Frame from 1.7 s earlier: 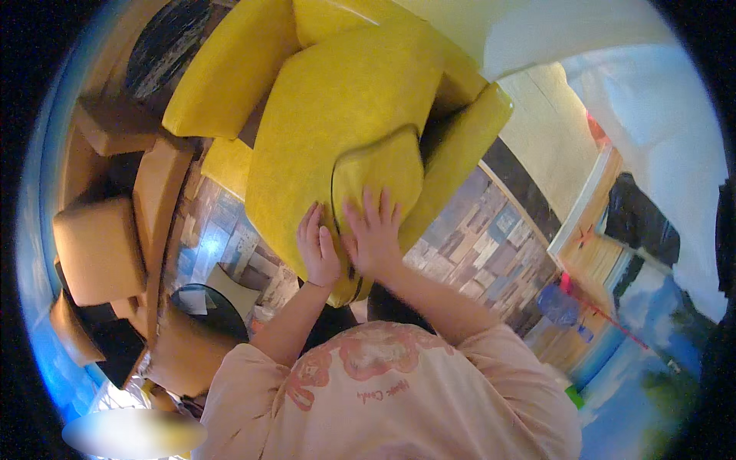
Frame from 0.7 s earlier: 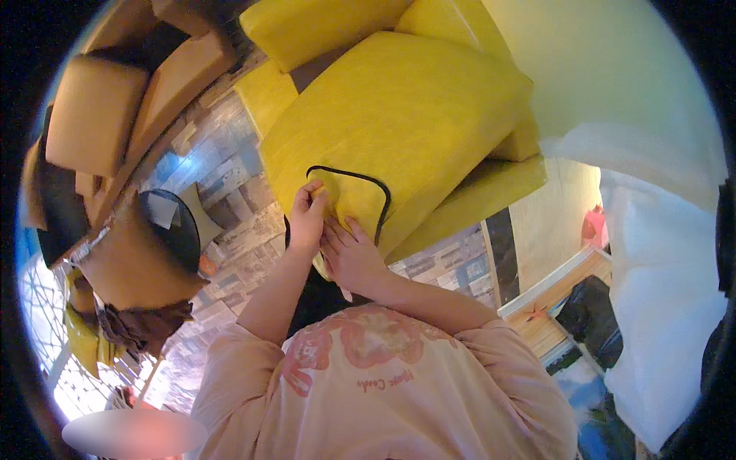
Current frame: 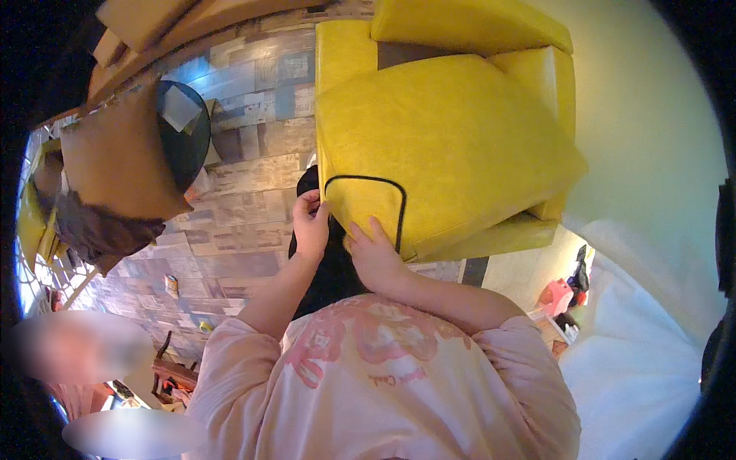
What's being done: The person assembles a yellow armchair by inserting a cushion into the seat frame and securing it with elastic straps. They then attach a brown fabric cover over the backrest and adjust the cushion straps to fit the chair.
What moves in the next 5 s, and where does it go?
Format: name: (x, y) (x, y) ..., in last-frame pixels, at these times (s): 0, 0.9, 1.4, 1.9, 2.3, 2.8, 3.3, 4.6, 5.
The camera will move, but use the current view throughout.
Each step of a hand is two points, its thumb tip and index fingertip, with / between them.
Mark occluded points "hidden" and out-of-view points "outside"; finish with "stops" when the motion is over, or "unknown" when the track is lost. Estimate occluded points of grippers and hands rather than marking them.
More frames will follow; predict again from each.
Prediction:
yellow seat cushion: (443, 155) (455, 152) (469, 161) (476, 153) (478, 155) (460, 146) (460, 148) (421, 123) (418, 120)
yellow cleaning cloth with black trim: (366, 213) (406, 195) (532, 169) (541, 176) (503, 137) (455, 167) (519, 127) (336, 108) (404, 91)
left hand: (325, 202)/(320, 194) (383, 174)/(375, 154) (458, 228)/(468, 168) (447, 223)/(458, 168) (449, 211)/(451, 164) (441, 173)/(434, 154) (439, 207)/(436, 173) (322, 162)/(316, 153) (349, 137)/(340, 123)
right hand: (361, 262)/(352, 245) (365, 241)/(366, 212) (508, 176)/(522, 160) (511, 174)/(535, 164) (474, 155)/(478, 137) (452, 171)/(456, 147) (498, 122)/(510, 110) (323, 113)/(326, 105) (383, 101)/(390, 87)

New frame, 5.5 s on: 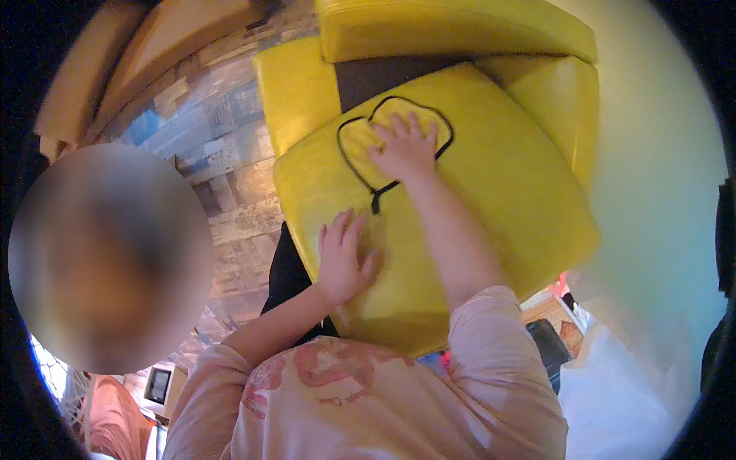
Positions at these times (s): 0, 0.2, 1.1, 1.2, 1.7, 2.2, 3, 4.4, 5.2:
yellow seat cushion: (437, 207) (437, 211) (430, 238) (437, 237) (390, 251) (346, 244) (249, 174) (249, 164) (255, 184)
yellow cleaning cloth with black trim: (393, 140) (478, 134) (498, 273) (491, 289) (405, 336) (375, 254) (302, 219) (317, 186) hidden
left hand: (373, 254)/(360, 217) (396, 275)/(394, 236) (440, 321)/(452, 281) (424, 329)/(436, 291) (380, 282)/(374, 253) (347, 297)/(333, 264) (296, 244)/(287, 226) (296, 231)/(289, 219) (295, 254)/(255, 240)
right hand: (377, 150)/(380, 125) (458, 136)/(469, 114) (500, 271)/(525, 265) (489, 292)/(517, 282) (410, 345)/(419, 333) (380, 239)/(413, 201) (303, 230)/(302, 219) (312, 188)/(308, 177) (310, 191)/(299, 200)

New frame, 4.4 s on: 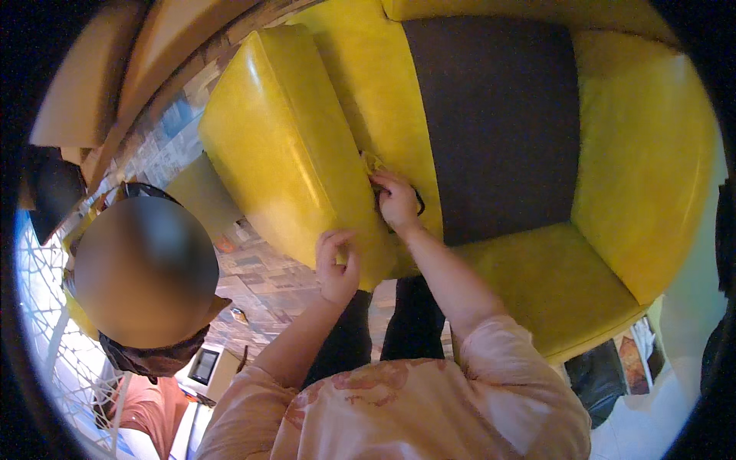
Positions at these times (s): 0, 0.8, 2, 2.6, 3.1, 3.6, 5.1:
yellow seat cushion: (293, 155) (300, 183) outside outside outside outside hidden
yellow cleaning cloth with black trim: (385, 182) hidden outside outside outside (570, 439) hidden
left hand: (356, 245)/(348, 229) (354, 278)/(301, 255) outside/(328, 414) outside outside outside unknown
right hand: (379, 185)/(373, 170) (376, 192)/(361, 201) outside outside outside (587, 443)/(606, 421) unknown

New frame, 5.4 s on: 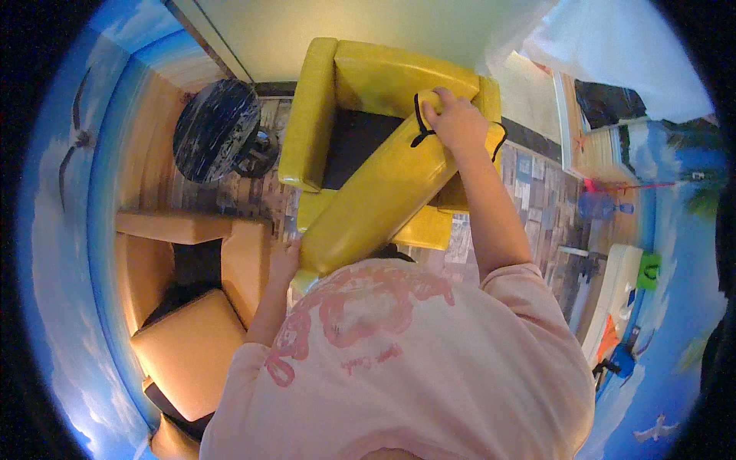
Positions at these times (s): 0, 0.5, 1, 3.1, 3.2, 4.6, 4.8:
yellow seat cushion: (385, 195) (387, 192) (400, 204) (389, 167) stops
yellow cleaning cloth with black trim: (458, 127) (491, 149) (484, 252) (412, 196) (410, 197) (463, 218) (489, 214)
left hand: (297, 241)/(294, 242) (279, 225)/(285, 230) (332, 201)/(325, 190) (378, 194)/(372, 181) (372, 206)/(368, 193) (449, 202)/(451, 198) (473, 195)/(474, 193)
right hand: (429, 106)/(443, 94) (475, 119)/(491, 113) (489, 233)/(496, 237) (405, 189)/(405, 180) (402, 192)/(401, 183) (473, 217)/(472, 211) (499, 219)/(495, 205)

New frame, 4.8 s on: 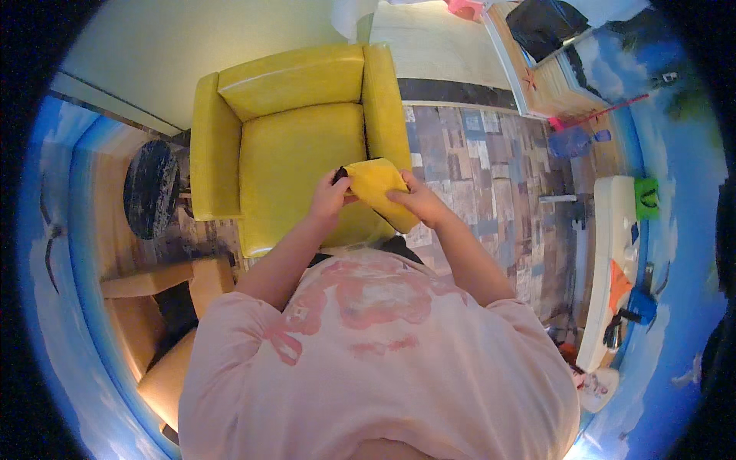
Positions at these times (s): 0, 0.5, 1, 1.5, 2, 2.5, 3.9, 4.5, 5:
yellow cleaning cloth with black trim: (379, 192) (408, 191) (396, 157) (388, 159) (378, 101) (383, 125) (380, 115) (377, 73) hidden
left hand: (352, 178)/(356, 174) (380, 180)/(379, 179) (374, 155)/(369, 154) (375, 175)/(367, 176) (386, 133)/(369, 130) (380, 134)/(362, 138) (380, 161)/(369, 160) (392, 104)/(376, 94) (389, 110)/(380, 97)
right hand: (389, 193)/(387, 178) (421, 179)/(417, 177) (418, 156)/(416, 138) (389, 187)/(379, 182) (377, 102)/(369, 97) (386, 139)/(374, 132) (383, 123)/(373, 116) (380, 76)/(388, 65) unknown

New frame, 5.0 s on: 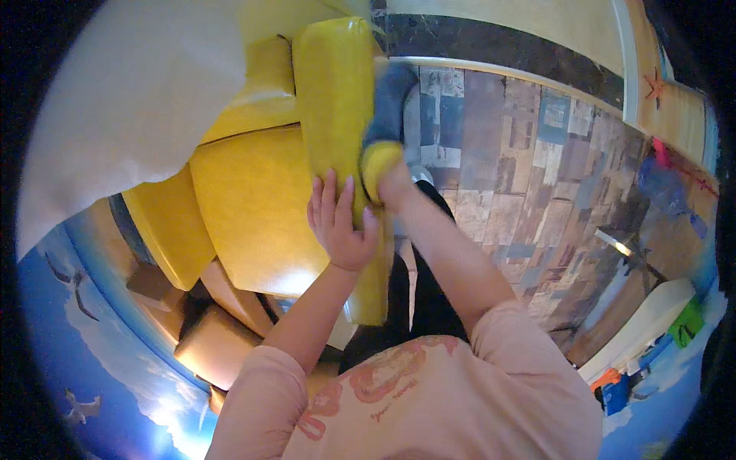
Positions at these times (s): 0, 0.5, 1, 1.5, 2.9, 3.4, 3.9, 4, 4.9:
yellow cleaning cloth with black trim: hidden hidden hidden hidden (390, 218) (389, 121) (367, 69) (379, 71) (375, 234)
left hand: (365, 209)/(349, 179) (359, 207)/(355, 178) (364, 204)/(363, 179) (380, 214)/(377, 183) (395, 232)/(394, 204) (408, 150)/(403, 125) (424, 170)/(394, 118) (423, 163)/(404, 125) (403, 155)/(391, 158)

